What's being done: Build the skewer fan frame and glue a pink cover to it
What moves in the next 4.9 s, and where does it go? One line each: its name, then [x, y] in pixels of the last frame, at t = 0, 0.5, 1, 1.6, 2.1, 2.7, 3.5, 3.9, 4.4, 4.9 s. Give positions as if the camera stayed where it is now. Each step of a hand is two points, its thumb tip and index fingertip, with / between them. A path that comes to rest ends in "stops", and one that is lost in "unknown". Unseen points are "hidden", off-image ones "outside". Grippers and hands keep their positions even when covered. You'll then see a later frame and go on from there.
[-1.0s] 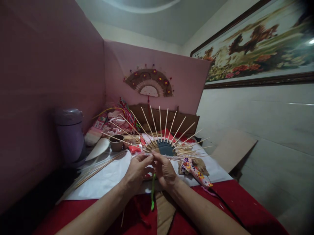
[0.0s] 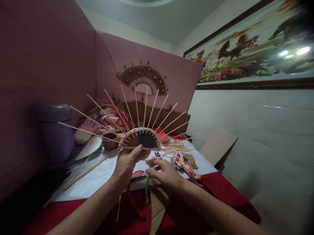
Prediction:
skewer fan frame with semicircular cardboard base: [140, 131] [140, 131] [139, 133] [139, 134] [142, 138] stops
floral-patterned hot glue gun: [185, 166] [182, 164] [185, 160] [213, 152] [157, 156] [143, 153] [145, 152] stops
left hand: [143, 146]/[146, 146] [143, 146]/[144, 146] [142, 146]/[143, 147] [143, 146]/[144, 149] [149, 151]/[150, 153] [151, 156]/[153, 158] stops
right hand: [148, 168]/[145, 164] [185, 169]/[187, 163] [190, 163]/[186, 160] [202, 159]/[203, 159] [155, 168]/[161, 180] [142, 162]/[150, 170] [143, 159]/[150, 169] [142, 159]/[151, 170] [144, 158]/[153, 171] [144, 158]/[154, 173]

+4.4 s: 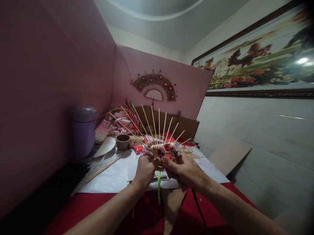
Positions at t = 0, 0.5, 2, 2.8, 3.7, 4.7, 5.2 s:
skewer fan frame with semicircular cardboard base: [158, 141] [157, 141] [153, 138] [151, 134] [168, 128] [180, 132] [178, 134]
floral-patterned hot glue gun: [165, 151] [166, 151] [196, 166] [196, 172] [203, 176] stops
single bamboo skewer: hidden hidden hidden hidden hidden [131, 151] [131, 134]
bunch of spare bamboo skewers: [102, 169] [102, 169] [102, 169] [102, 169] [102, 169] [134, 186] [142, 190]
left hand: [166, 157]/[166, 159] [166, 156]/[166, 160] [158, 149]/[158, 153] [154, 145]/[156, 147] [140, 154]/[143, 156] [140, 150]/[139, 152] [145, 139]/[143, 141]
right hand: [161, 159]/[168, 172] [162, 158]/[169, 173] [199, 170]/[197, 167] [200, 174]/[196, 166] [172, 136]/[169, 137] [178, 139]/[177, 139] [172, 142]/[172, 142]

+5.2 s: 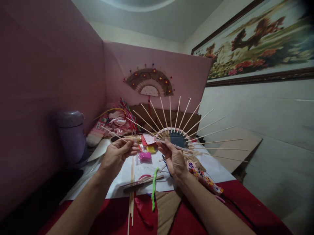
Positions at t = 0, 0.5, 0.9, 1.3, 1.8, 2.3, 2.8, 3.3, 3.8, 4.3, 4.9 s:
skewer fan frame with semicircular cardboard base: [172, 133] [166, 135] [163, 137] [162, 138] stops
single bamboo skewer: [119, 137] [121, 141] [123, 147] [121, 147] [120, 148] [119, 148] [119, 148] [121, 147] [121, 146] stops
left hand: [134, 141]/[133, 143] [135, 145]/[136, 144] [138, 146]/[134, 146] stops
right hand: [165, 141]/[166, 141] [159, 146]/[159, 146] [156, 148]/[156, 148] [156, 149]/[155, 149] stops

